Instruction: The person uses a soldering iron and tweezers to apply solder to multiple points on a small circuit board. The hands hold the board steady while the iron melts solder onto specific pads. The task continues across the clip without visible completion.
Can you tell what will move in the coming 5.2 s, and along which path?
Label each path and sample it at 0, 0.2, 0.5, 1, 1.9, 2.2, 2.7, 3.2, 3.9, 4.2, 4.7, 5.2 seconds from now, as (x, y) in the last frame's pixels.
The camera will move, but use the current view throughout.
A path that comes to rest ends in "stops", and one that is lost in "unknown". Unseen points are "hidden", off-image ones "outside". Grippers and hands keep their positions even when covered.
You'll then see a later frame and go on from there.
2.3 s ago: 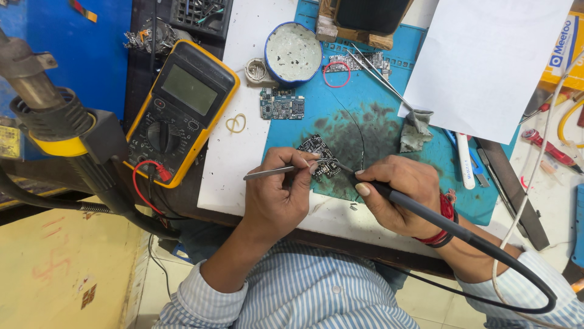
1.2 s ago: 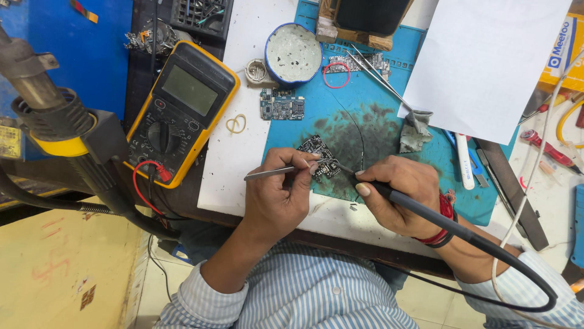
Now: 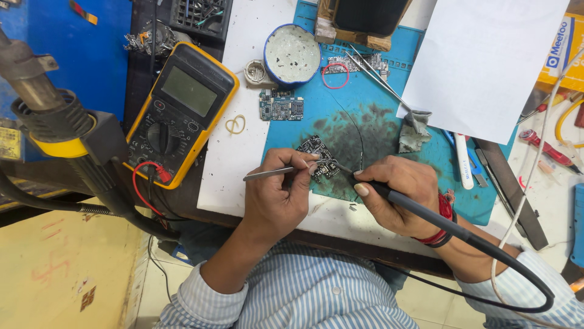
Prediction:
black soldering iron: (396, 196) (396, 196) (401, 198) (397, 197) (397, 197) (397, 197) (379, 193) (339, 199) (407, 225) (393, 225) (385, 221) (386, 221)
flat metal tweezers: (282, 171) (282, 171) (282, 171) (283, 171) (283, 171) (283, 171) (277, 160) (277, 158) (278, 169) (281, 173) stops
small black circuit board: (318, 156) (318, 156) (318, 156) (318, 157) (318, 157) (317, 157) (319, 159) (317, 163) (322, 173) stops

